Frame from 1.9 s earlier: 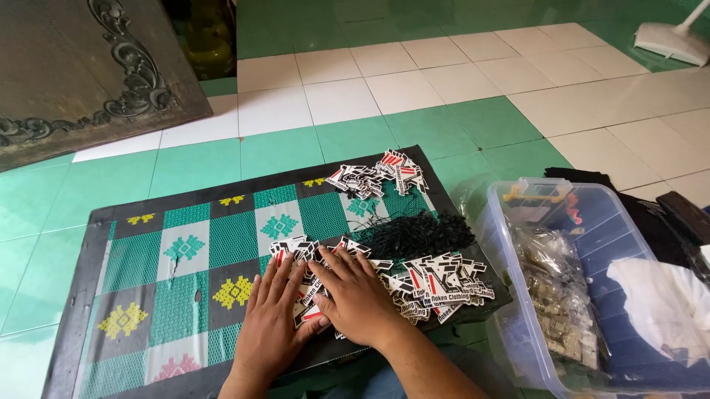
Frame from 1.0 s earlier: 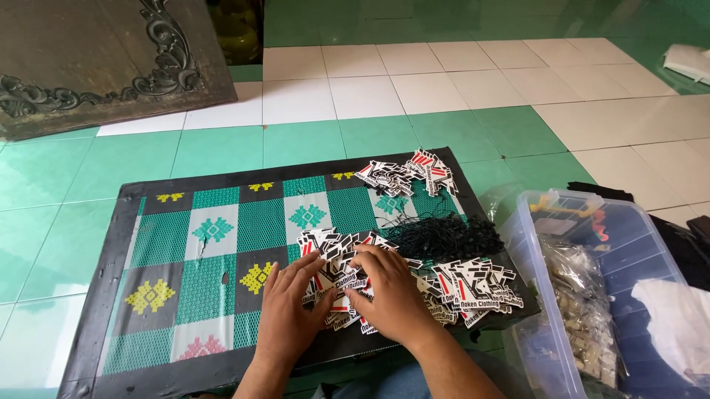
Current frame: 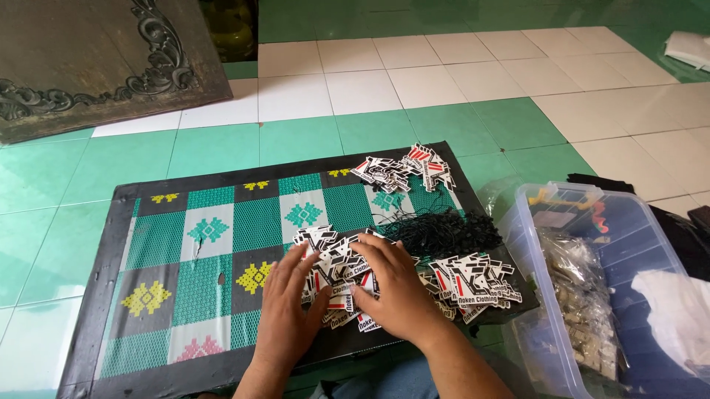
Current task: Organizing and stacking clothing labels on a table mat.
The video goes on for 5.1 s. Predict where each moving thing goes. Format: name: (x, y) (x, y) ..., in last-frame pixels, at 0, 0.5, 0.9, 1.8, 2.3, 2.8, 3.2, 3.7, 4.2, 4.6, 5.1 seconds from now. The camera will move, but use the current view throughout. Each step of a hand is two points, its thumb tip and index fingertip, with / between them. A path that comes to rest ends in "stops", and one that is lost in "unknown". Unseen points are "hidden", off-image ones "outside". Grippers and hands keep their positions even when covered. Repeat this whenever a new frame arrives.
stack of clothing labels: hidden hidden hidden hidden hidden (295, 266) (156, 323) (132, 339) stops
loose pile of clothing labels: (338, 275) (361, 282) (370, 284) (344, 280) (332, 279) (337, 277) (326, 282) stops
single clothing label: hidden hidden hidden hidden hidden hidden hidden hidden (327, 270) (255, 271) (288, 274)
left hand: (328, 291)/(317, 255) (347, 301)/(330, 261) (345, 304)/(328, 257) (342, 297)/(328, 255) (321, 284)/(308, 265) (278, 270)/(277, 259) (137, 319)/(141, 304) (220, 283)/(209, 263) (315, 288)/(310, 282) (252, 289)/(253, 291) (276, 287)/(281, 289)
right hand: (351, 289)/(350, 246) (448, 319)/(461, 263) (473, 300)/(486, 250) (336, 307)/(337, 256) (328, 271)/(330, 234) (328, 280)/(334, 243) (334, 283)/(332, 250) (336, 286)/(331, 253) (339, 276)/(332, 257) (349, 264)/(342, 259) (348, 265)/(335, 258)

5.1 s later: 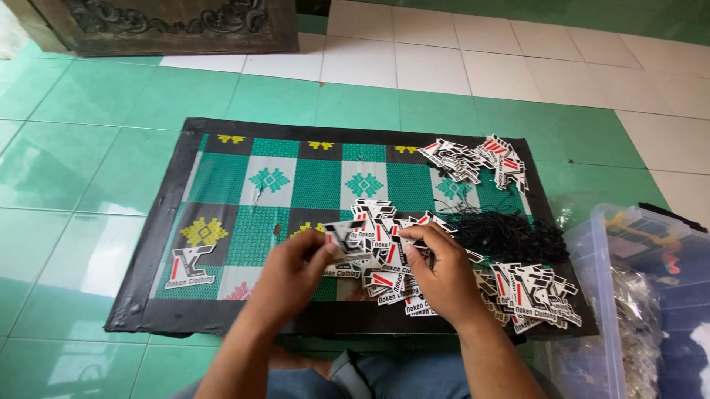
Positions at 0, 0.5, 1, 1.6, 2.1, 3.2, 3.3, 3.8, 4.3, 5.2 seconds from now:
stack of clothing labels: (190, 268) (190, 268) (208, 269) (330, 297) (318, 303) (395, 297) (415, 289) (501, 246) (484, 241) (484, 241)
single clothing label: (348, 241) (390, 264) (420, 244) hidden hidden hidden hidden hidden hidden hidden
small bunch of clothing labels: hidden hidden hidden hidden hidden (390, 243) (390, 243) (405, 235) (405, 227) (387, 222)
left hand: (336, 251)/(338, 254) (374, 293)/(362, 258) (215, 273)/(190, 255) (317, 300)/(312, 295) (307, 303)/(311, 283) (376, 313)/(372, 300) (392, 303)/(384, 308) (398, 259)/(403, 218) (405, 249)/(400, 209) (377, 234)/(369, 207)
right hand: (411, 245)/(398, 235) (393, 258)/(395, 227) (418, 246)/(425, 213) (353, 302)/(340, 284) (328, 313)/(323, 284) (382, 302)/(362, 303) (399, 295)/(377, 299) (489, 235)/(465, 220) (471, 235)/(450, 219) (467, 236)/(448, 222)

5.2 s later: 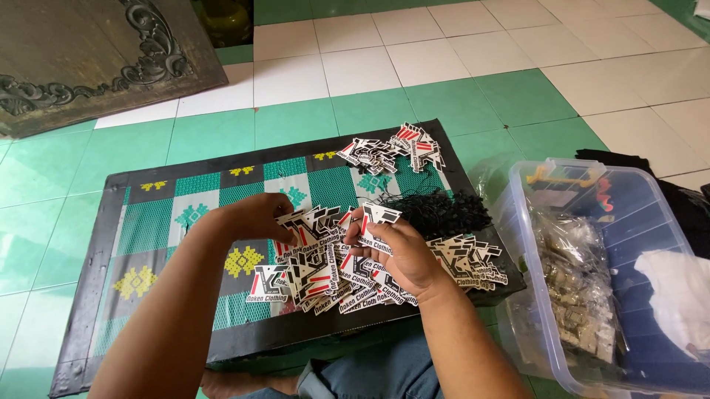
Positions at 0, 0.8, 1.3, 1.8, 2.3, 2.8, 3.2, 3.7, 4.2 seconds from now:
stack of clothing labels: (377, 227) (378, 229) (345, 254) (334, 284) (319, 305) (313, 313) (313, 310) (315, 324) (293, 346)
small bunch of clothing labels: (307, 229) (296, 232) (329, 251) hidden hidden hidden hidden hidden hidden
left hand: (296, 243)/(289, 218) (279, 245)/(293, 221) (321, 260)/(335, 224) (317, 286)/(331, 237) (327, 327)/(320, 259) (324, 337)/(326, 254) (313, 331)/(319, 250) (327, 339)/(332, 270) (303, 312)/(310, 318)
right hand: (368, 226)/(354, 216) (366, 222)/(356, 210) (351, 250)/(337, 244) (339, 260)/(317, 257) (318, 292)/(306, 286) (310, 303)/(300, 295) (313, 297)/(301, 291) (302, 310)/(294, 302) (275, 345)/(267, 342)

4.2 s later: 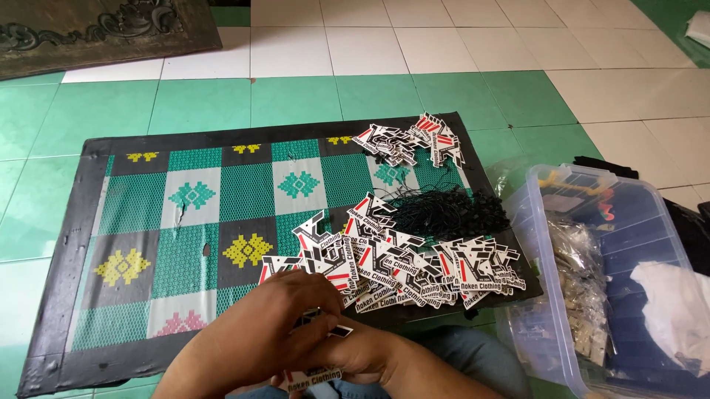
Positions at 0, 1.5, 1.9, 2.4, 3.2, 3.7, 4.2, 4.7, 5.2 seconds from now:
stack of clothing labels: (316, 349) (319, 313) (334, 312) (335, 313) (331, 308) (335, 311) (339, 310) (379, 263) (372, 271)
left hand: (336, 315)/(339, 320) (299, 247)/(296, 242) (323, 271)/(326, 267) (351, 340)/(344, 241) (332, 331)/(345, 277) (324, 334)/(344, 281) (331, 336)/(349, 278) (280, 295)/(269, 239) (271, 269)/(270, 266)
right hand: (291, 345)/(281, 341) (318, 297)/(292, 292) (337, 283)/(305, 282) (323, 290)/(314, 277) (321, 300)/(304, 283) (320, 306)/(307, 294) (331, 297)/(311, 281) (377, 249)/(359, 253) (363, 254)/(348, 257)

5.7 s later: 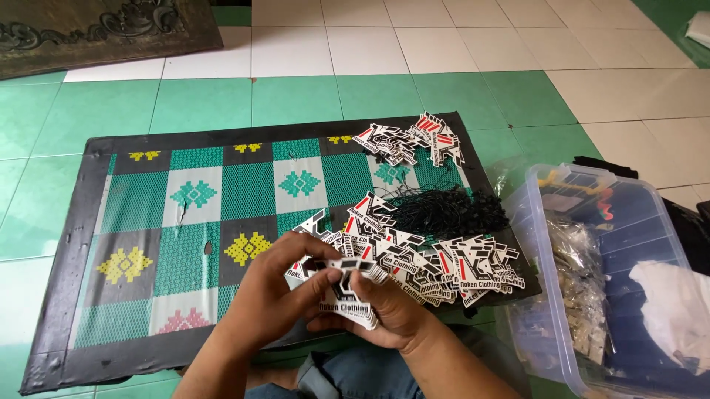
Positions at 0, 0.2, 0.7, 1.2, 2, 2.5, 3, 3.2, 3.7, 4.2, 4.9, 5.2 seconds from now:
stack of clothing labels: (349, 292) (357, 294) (411, 253) (408, 252) (404, 251) (407, 251) (365, 302) (349, 306) (332, 299) (326, 304) (329, 318) (327, 326)
small bunch of clothing labels: (326, 270) (328, 270) (333, 270) (332, 270) (325, 273) (314, 271) (344, 289) (341, 306) hidden hidden hidden hidden
left hand: (337, 274)/(335, 260) (339, 271)/(341, 257) (341, 310)/(330, 241) (347, 294)/(329, 247) (328, 304)/(312, 260) (315, 302)/(304, 268) (343, 322)/(336, 279) (312, 332)/(335, 297) (328, 373)/(308, 243) (331, 332)/(329, 257) (344, 359)/(338, 262) (334, 357)/(332, 299)
right hand: (354, 275)/(320, 270) (342, 284)/(323, 287) (399, 241)/(387, 241) (394, 240)/(384, 241) (391, 241)/(382, 241) (393, 240)/(386, 242) (331, 335)/(315, 286) (329, 295)/(302, 282) (333, 274)/(297, 291) (325, 282)/(311, 283) (322, 301)/(302, 296) (316, 314)/(306, 300)

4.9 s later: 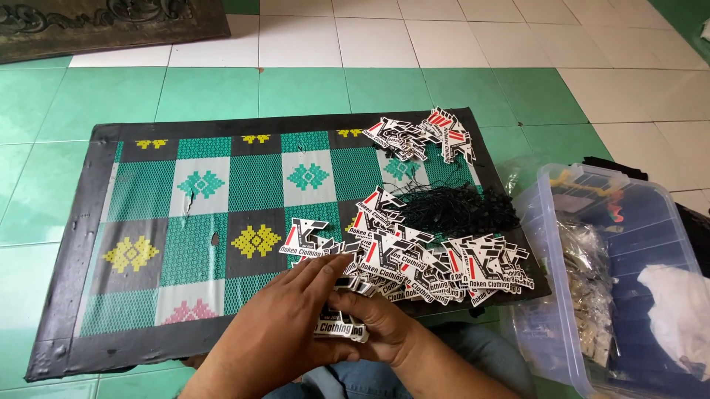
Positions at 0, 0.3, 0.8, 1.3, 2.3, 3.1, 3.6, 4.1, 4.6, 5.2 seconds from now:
stack of clothing labels: (339, 313) (338, 320) (340, 328) (349, 332) (421, 259) (424, 255) (418, 254) (418, 254) (424, 252) (423, 247)
small bunch of clothing labels: (305, 238) (305, 238) (305, 238) (305, 238) (304, 238) (287, 273) (301, 271) (304, 280) (312, 270) (323, 267)
left hand: (354, 353)/(350, 256) (345, 351)/(344, 293) (330, 344)/(353, 294) (339, 345)/(365, 298) (310, 269)/(315, 216) (287, 287)/(285, 242) (310, 271)/(292, 254) (311, 303)/(300, 274) (297, 287)/(312, 260) (334, 296)/(325, 231)
right hand: (331, 295)/(311, 289) (326, 308)/(315, 294) (323, 317)/(314, 302) (335, 325)/(314, 298) (418, 249)/(390, 248) (417, 241)/(395, 245) (410, 239)/(388, 243) (408, 241)/(389, 244) (415, 240)/(394, 241) (419, 235)/(395, 236)

